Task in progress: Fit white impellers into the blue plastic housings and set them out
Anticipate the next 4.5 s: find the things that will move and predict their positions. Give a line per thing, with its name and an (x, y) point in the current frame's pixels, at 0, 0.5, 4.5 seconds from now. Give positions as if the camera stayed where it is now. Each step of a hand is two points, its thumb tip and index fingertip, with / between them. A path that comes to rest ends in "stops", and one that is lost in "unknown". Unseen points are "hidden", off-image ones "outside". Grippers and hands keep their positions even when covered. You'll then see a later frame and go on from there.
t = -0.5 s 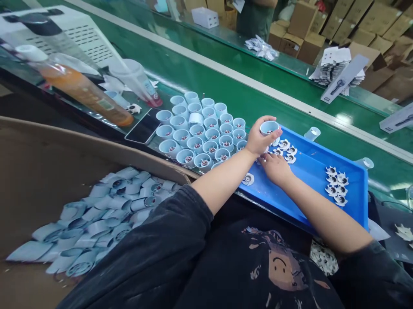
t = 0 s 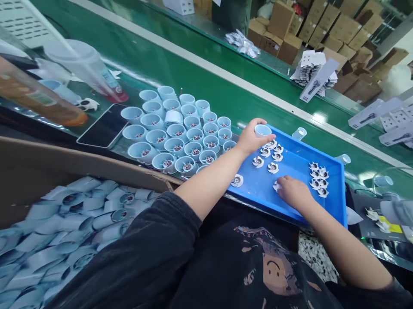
translucent squeeze bottle: (401, 213) (401, 213) outside
light blue plastic housing: (263, 132) (292, 181) hidden
white plastic impeller: (277, 186) (332, 195) hidden
left hand: (274, 137)/(265, 125) (294, 196)/(302, 174) (317, 233)/(325, 212)
right hand: (280, 188)/(279, 185) (329, 196)/(323, 189) unknown

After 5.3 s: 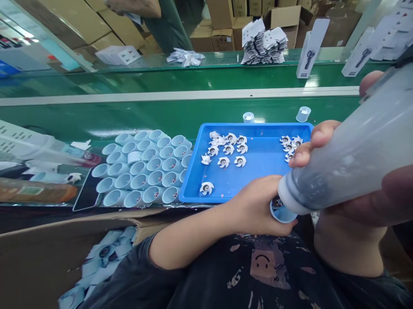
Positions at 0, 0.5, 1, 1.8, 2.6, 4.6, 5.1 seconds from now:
light blue plastic housing: (283, 210) (270, 192) (172, 164) (201, 160) (239, 189) hidden hidden
white plastic impeller: (240, 160) (240, 160) (240, 160) (257, 171) (233, 186) hidden hidden
left hand: (293, 218)/(293, 208) (275, 204)/(280, 175) (187, 163)/(168, 149) (218, 164)/(198, 148) (244, 188)/(248, 173) unknown

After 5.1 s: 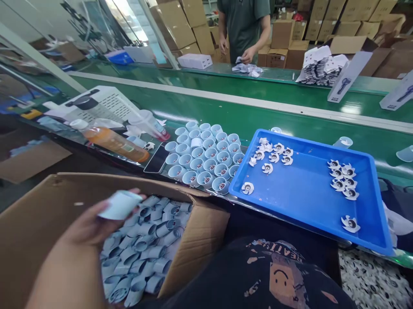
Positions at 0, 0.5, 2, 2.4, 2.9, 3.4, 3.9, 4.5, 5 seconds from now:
light blue plastic housing: hidden (327, 209) (236, 158) (237, 156) (240, 158) (244, 158) (254, 167) (297, 199) (297, 194)
white plastic impeller: (248, 188) (248, 188) (248, 188) (255, 187) (270, 196) (285, 185) (303, 181) (304, 196) (307, 191)

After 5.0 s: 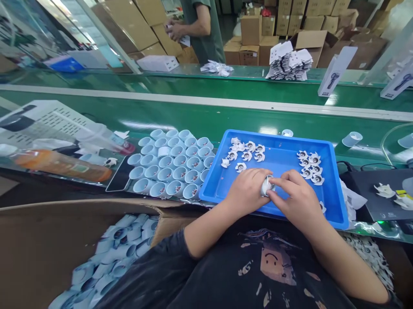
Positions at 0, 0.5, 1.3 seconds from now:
light blue plastic housing: (265, 188) (266, 185) (263, 179)
right hand: (272, 184)/(268, 180) (275, 186)/(271, 180) (268, 201)/(266, 186)

